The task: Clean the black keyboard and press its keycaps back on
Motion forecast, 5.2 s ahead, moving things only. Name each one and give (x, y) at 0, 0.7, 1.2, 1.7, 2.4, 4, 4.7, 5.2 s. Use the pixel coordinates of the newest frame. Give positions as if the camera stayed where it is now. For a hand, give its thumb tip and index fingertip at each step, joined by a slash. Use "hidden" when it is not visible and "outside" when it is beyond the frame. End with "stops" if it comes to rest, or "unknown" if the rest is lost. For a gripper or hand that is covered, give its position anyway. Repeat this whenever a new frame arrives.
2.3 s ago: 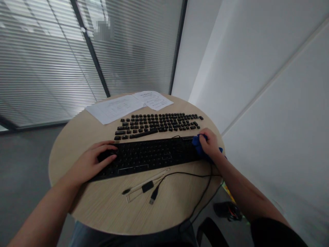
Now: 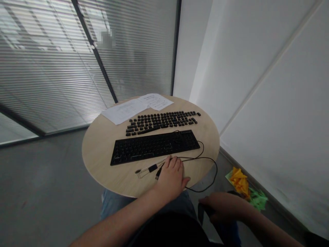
blue cleaning cloth: (226, 230) (211, 191) (203, 174) (196, 158) (192, 162) (248, 159) (212, 164) (211, 163)
black USB keyboard cable: (203, 158) (192, 156) (178, 154) stops
left hand: (190, 179)/(183, 163) (186, 175)/(187, 163) (116, 143)/(117, 141) (111, 140)/(111, 141) (120, 141)/(117, 146) (124, 140)/(120, 144) (121, 137)/(119, 137) (114, 140)/(112, 139)
right hand: (216, 221)/(203, 211) (211, 183)/(203, 172) unknown

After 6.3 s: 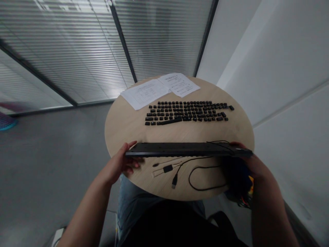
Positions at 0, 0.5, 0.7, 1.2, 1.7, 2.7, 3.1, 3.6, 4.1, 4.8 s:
black keyboard: (186, 150) (184, 151) (182, 149) (177, 148) (183, 149) (181, 150) (179, 149) (180, 148) stops
blue cleaning cloth: (236, 177) (239, 178) (240, 176) (280, 176) (213, 149) (143, 155) (154, 154) (136, 154) (139, 148) (159, 149)
left hand: (129, 143)/(136, 143) (136, 153)/(138, 140) (136, 150)/(136, 136) (137, 149)/(135, 132) (136, 147)/(142, 141) (129, 140)/(142, 139) (129, 139)/(143, 137) (128, 140)/(142, 141) (130, 141)/(135, 142) (137, 146)/(141, 139)
right hand: (233, 150)/(230, 146) (233, 156)/(228, 144) (236, 157)/(230, 145) (289, 156)/(280, 147) (218, 136)/(202, 124) (142, 149)/(138, 143) (153, 147)/(151, 144) (127, 151)/(130, 142) (138, 152)/(140, 145) (155, 145)/(156, 138)

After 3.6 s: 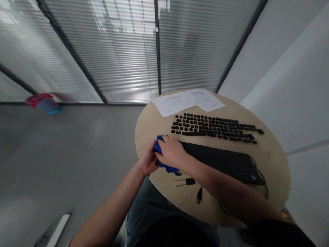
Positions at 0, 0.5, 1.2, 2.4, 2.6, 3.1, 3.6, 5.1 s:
black keyboard: (205, 160) (205, 159) (204, 158) (201, 157) (199, 156) (197, 155) (198, 156) (195, 154)
blue cleaning cloth: (163, 156) (167, 151) (185, 157) (208, 159) (224, 161) (244, 166) (213, 150) (242, 158)
left hand: (157, 142)/(168, 145) (158, 142)/(164, 145) (165, 149)/(168, 143) (164, 147)/(167, 140) stops
right hand: (157, 152)/(159, 144) (167, 155)/(167, 149) (182, 152)/(183, 145) (209, 155)/(207, 147) (224, 154)/(221, 148) (248, 155)/(245, 155) (214, 150)/(214, 148) (243, 164)/(241, 163)

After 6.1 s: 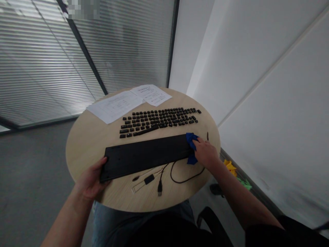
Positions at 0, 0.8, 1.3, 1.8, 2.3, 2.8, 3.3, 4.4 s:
black keyboard: (153, 155) (156, 153) (157, 154) (156, 154) (155, 152) (159, 143) (157, 141) (157, 148)
blue cleaning cloth: (192, 147) (256, 170) (216, 167) (214, 168) (214, 167) (214, 153) (209, 145) (207, 149)
left hand: (110, 162)/(116, 154) (108, 157)/(111, 149) (105, 159)/(113, 149) (106, 156)/(112, 149) (103, 157)/(111, 149) (103, 156)/(112, 150) (110, 152)/(111, 158) (112, 151)/(114, 159)
right hand: (197, 148)/(193, 142) (275, 148)/(249, 136) (212, 157)/(206, 148) (205, 154)/(199, 147) (205, 150)/(201, 144) (205, 135)/(199, 132) (202, 124)/(197, 123) (194, 129)/(194, 132)

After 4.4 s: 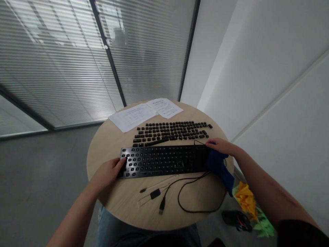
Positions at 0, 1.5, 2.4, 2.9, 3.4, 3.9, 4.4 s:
blue cleaning cloth: (220, 167) (253, 169) (232, 192) (231, 192) (228, 178) (230, 181) (230, 184)
black USB keyboard cable: (190, 183) (190, 183) (214, 185) (215, 178) (216, 194) (215, 192) (210, 192)
left hand: (127, 158)/(126, 166) (128, 159)/(118, 172) (186, 180)/(190, 152) (185, 176)/(192, 150) (188, 171)/(193, 146) (188, 169)/(193, 143) (188, 174)/(194, 148)
right hand: (206, 144)/(206, 147) (242, 150)/(238, 146) (221, 174)/(221, 171) (226, 174)/(224, 171) (217, 164)/(214, 163) (222, 165)/(217, 163) (219, 167)/(214, 168)

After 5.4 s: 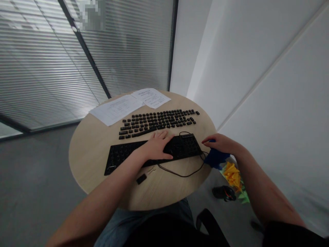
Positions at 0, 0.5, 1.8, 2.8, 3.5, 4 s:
blue cleaning cloth: (216, 158) (197, 166) (194, 166) (193, 164) (171, 178) (165, 180)
left hand: (170, 158)/(172, 135) (104, 147)/(108, 147) (102, 149)/(109, 149) (102, 149)/(109, 149) (108, 158)/(113, 154) (108, 176)/(113, 162)
right hand: (204, 144)/(202, 145) (177, 153)/(174, 152) (172, 153)/(166, 156) (173, 144)/(175, 143) (176, 154)/(178, 154) (170, 168)/(169, 167)

